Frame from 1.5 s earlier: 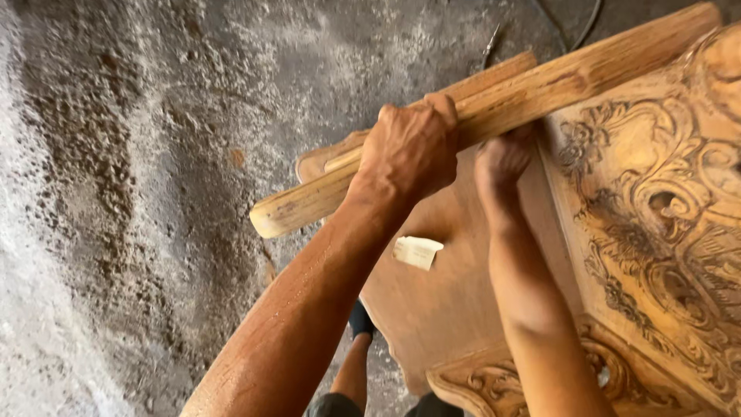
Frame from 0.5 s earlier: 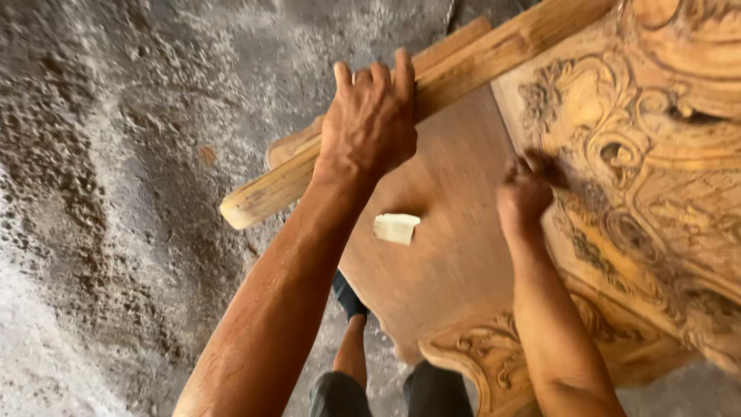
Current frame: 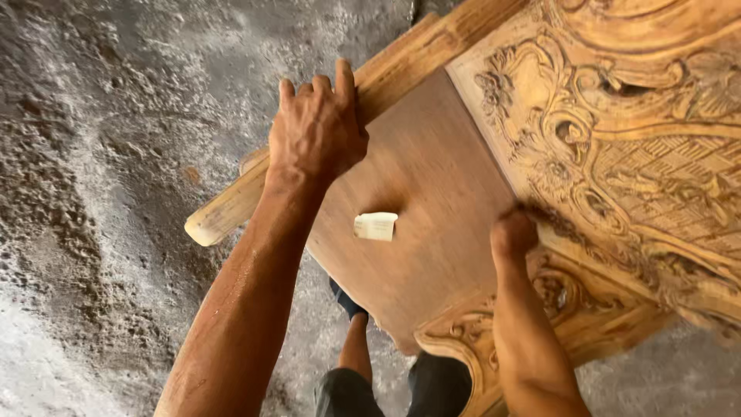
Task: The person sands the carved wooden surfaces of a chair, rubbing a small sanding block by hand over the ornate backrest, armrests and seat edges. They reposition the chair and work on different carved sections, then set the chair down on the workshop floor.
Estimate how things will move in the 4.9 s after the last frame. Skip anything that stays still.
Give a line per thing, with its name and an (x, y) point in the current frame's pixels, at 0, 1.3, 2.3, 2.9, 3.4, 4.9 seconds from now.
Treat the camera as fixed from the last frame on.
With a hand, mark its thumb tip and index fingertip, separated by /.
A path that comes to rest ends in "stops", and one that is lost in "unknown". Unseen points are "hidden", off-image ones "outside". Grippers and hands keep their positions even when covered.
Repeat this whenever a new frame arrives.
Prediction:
dark brown folded sandpaper: (527, 213) (501, 158) (496, 137) (465, 76) (463, 94) (430, 160)
left hand: (351, 121)/(337, 57) (345, 120)/(339, 60) (343, 117)/(338, 63) (349, 122)/(339, 69) (348, 112)/(341, 61) (367, 124)/(366, 56)
right hand: (493, 179)/(501, 163) (474, 131)/(473, 111) (472, 142)/(472, 111) (434, 94)/(438, 70) (441, 86)/(438, 62) (430, 144)/(425, 148)

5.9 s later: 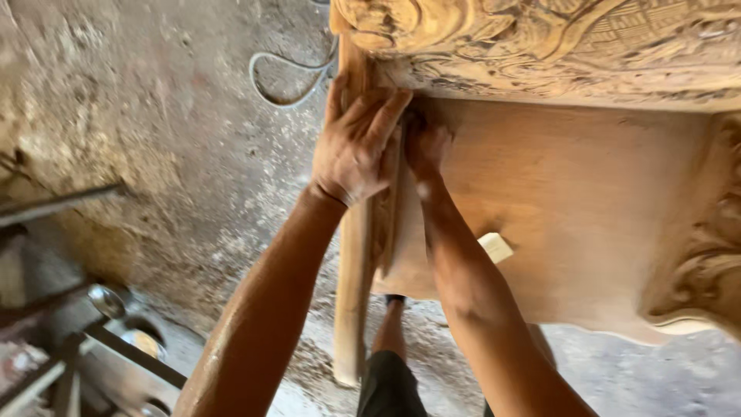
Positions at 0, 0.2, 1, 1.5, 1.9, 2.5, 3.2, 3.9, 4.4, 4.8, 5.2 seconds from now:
dark brown folded sandpaper: (413, 118) (411, 127) (411, 106) (409, 142) (412, 105) (412, 137) hidden hidden hidden (482, 110) (484, 110)
left hand: (390, 131)/(402, 90) (391, 137)/(407, 101) (391, 146)/(408, 113) (391, 145)/(406, 116) (392, 143)/(407, 115) (393, 146)/(408, 117) (500, 263)/(500, 206) (436, 123)/(430, 107) (430, 121)/(421, 110) (433, 123)/(427, 102) (431, 121)/(419, 118)
right hand: (413, 103)/(410, 107) (407, 93)/(416, 101) (406, 109)/(417, 115) (411, 102)/(419, 110) (412, 98)/(422, 103) (404, 110)/(412, 112) (416, 105)/(422, 112) (420, 110)/(416, 123) (425, 97)/(415, 113) (497, 96)/(478, 114) (437, 90)/(441, 106)

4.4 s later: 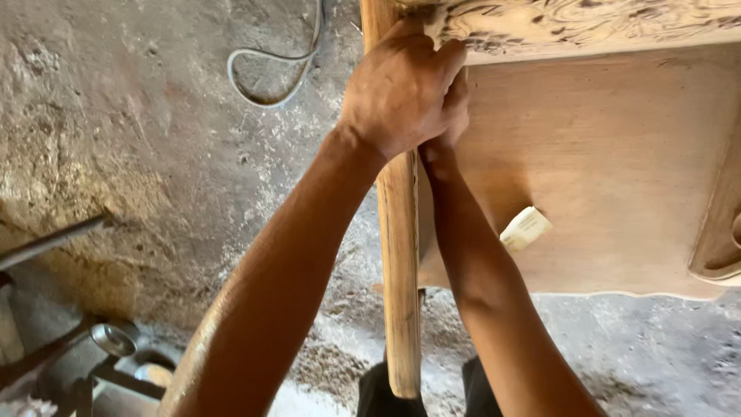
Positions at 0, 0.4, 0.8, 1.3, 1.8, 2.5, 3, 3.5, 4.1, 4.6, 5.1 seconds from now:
dark brown folded sandpaper: hidden (493, 68) (495, 68) (498, 68) (500, 68) (650, 59) (594, 63) (670, 53) (629, 62) (699, 57) (603, 69)
left hand: (457, 78)/(445, 66) (463, 79)/(455, 53) (458, 77)/(444, 76) (464, 85)/(451, 75) (452, 75)/(442, 73) (451, 67)/(440, 69) (450, 70)/(442, 68) (448, 67)/(444, 62) (442, 66)/(431, 71) (441, 75)/(429, 74) (423, 108)/(421, 95)
right hand: (430, 62)/(420, 82) (508, 50)/(489, 74) (443, 52)/(447, 70) (477, 52)/(491, 53) (481, 79)/(492, 56) (593, 54)/(611, 36) (555, 62)/(568, 45) (625, 51)/(638, 36) (620, 49)/(626, 41) (680, 44)/(667, 52) (624, 63)/(608, 79)

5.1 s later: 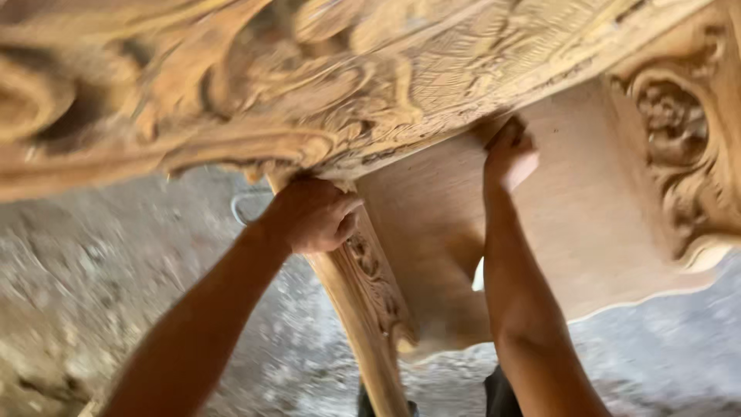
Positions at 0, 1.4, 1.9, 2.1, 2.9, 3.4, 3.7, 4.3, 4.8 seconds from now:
dark brown folded sandpaper: (498, 131) (487, 137) (515, 123) (384, 179) (515, 126) (530, 118) (483, 136) (381, 178) (378, 226)
left hand: (354, 217)/(350, 208) (349, 215)/(345, 207) (347, 219)/(339, 213) (350, 218)/(343, 210) (336, 225)/(337, 211) (338, 227)/(337, 214) (342, 223)/(345, 208) (349, 223)/(344, 207) (352, 216)/(341, 211)
right hand: (510, 123)/(507, 136) (476, 135)/(475, 139) (506, 121)/(504, 125) (414, 157)/(417, 159) (515, 118)/(509, 128) (537, 105)/(542, 113) (507, 118)/(518, 123) (376, 174)/(383, 164) (367, 201)/(369, 195)

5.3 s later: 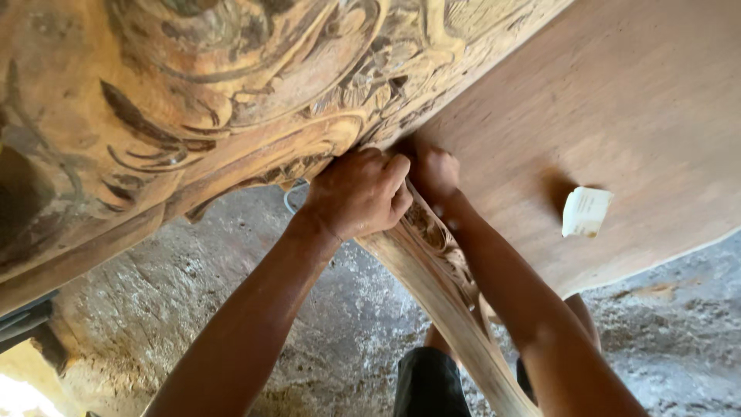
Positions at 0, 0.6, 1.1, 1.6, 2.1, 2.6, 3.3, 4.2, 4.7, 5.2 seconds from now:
dark brown folded sandpaper: (408, 151) (407, 157) (433, 126) (401, 145) (417, 140) (453, 106) (549, 52) (740, 176) (672, 279) (716, 246)
white-backed maroon sandpaper piece: (586, 212) (586, 212) (586, 212) (586, 212) (586, 212) (586, 212) (586, 212) (586, 212) (566, 196) (620, 235)
left hand: (402, 188)/(390, 183) (400, 187)/(387, 184) (407, 192)/(396, 178) (407, 189)/(394, 176) (404, 190)/(393, 178) (404, 197)/(390, 182) (396, 200)/(389, 181) (452, 197)/(437, 184) (556, 217)/(550, 186) (585, 223)/(591, 214)
right hand: (404, 151)/(408, 147) (402, 143)/(404, 135) (448, 97)/(456, 94) (415, 120)/(425, 117) (438, 119)/(448, 120) (480, 72)/(486, 61) (551, 33)/(563, 19) (739, 166)/outside (674, 263)/(671, 260) outside

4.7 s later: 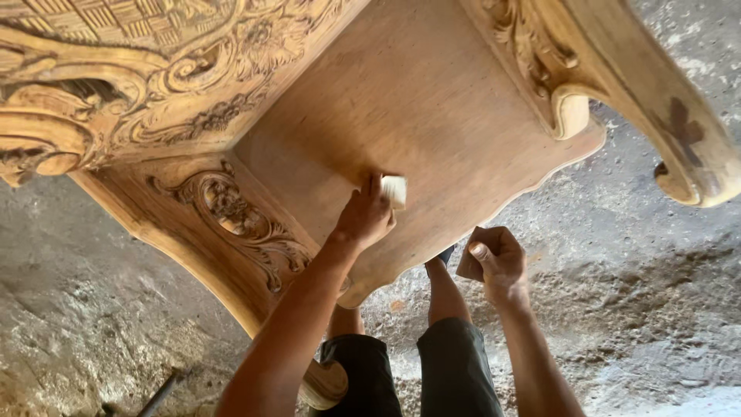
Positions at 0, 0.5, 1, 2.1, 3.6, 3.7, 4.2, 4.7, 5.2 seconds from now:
dark brown folded sandpaper: (476, 256) (471, 224) (443, 229) hidden hidden hidden hidden hidden hidden
white-backed maroon sandpaper piece: (394, 191) (406, 220) (412, 229) hidden hidden hidden hidden hidden hidden
left hand: (391, 210)/(382, 183) (384, 212)/(388, 204) (375, 225)/(365, 200) (190, 211)/(191, 199) (215, 180)/(198, 200) (217, 176)/(203, 198) (212, 173)/(203, 189) (222, 178)/(215, 193) (222, 181)/(208, 193)
right hand: (475, 242)/(476, 240) (492, 219)/(494, 193) (441, 220)/(438, 218) (387, 95)/(388, 82) (611, 177)/(622, 130) (612, 105)/(645, 39) outside outside outside

